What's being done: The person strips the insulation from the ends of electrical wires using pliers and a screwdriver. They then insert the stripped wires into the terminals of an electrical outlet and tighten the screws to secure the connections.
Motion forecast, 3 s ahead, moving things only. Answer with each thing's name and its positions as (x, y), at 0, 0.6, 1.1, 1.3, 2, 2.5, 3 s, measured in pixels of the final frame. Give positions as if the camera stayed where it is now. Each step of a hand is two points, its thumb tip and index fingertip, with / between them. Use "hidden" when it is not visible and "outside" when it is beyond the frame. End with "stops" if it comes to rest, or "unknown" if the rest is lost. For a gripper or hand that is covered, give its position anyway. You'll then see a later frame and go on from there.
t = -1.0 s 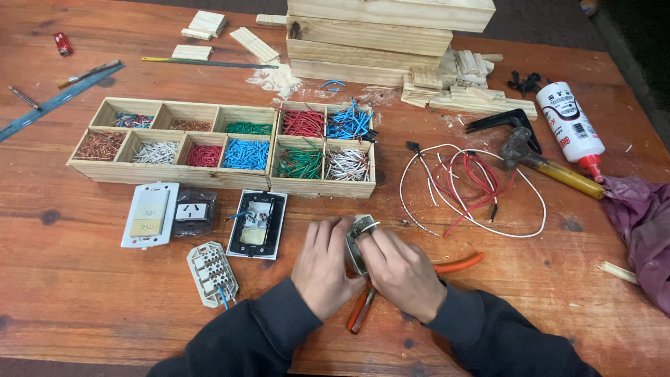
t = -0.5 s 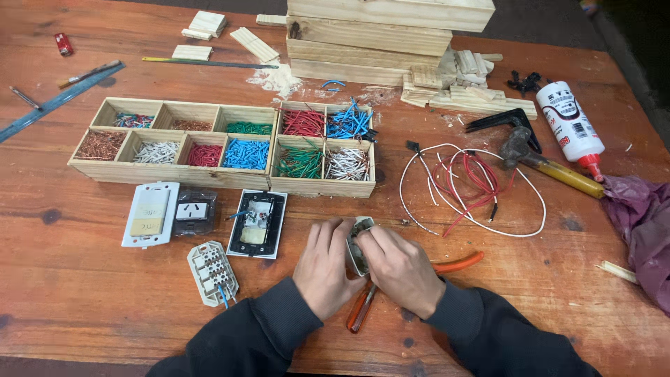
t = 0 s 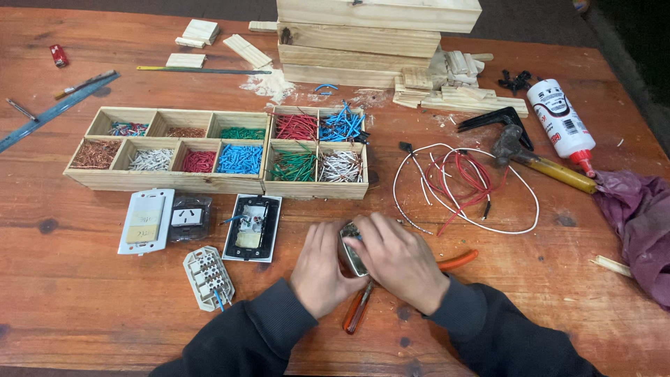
white electrical outlet box with wire stubs: (356, 248) (358, 249) (360, 249) (360, 246) (354, 240) (347, 232) (351, 232)
left hand: (366, 263)/(348, 222) (371, 275)/(347, 225) (369, 279)/(352, 224) (368, 277)/(350, 220) (360, 272)/(343, 211) (348, 263)/(333, 206) (350, 260)/(334, 206)
right hand: (349, 236)/(362, 231) (349, 225)/(356, 224) (353, 217)/(362, 219) (351, 215)/(352, 212) (371, 271)/(374, 215) (358, 262)/(362, 210) (364, 263)/(364, 207)

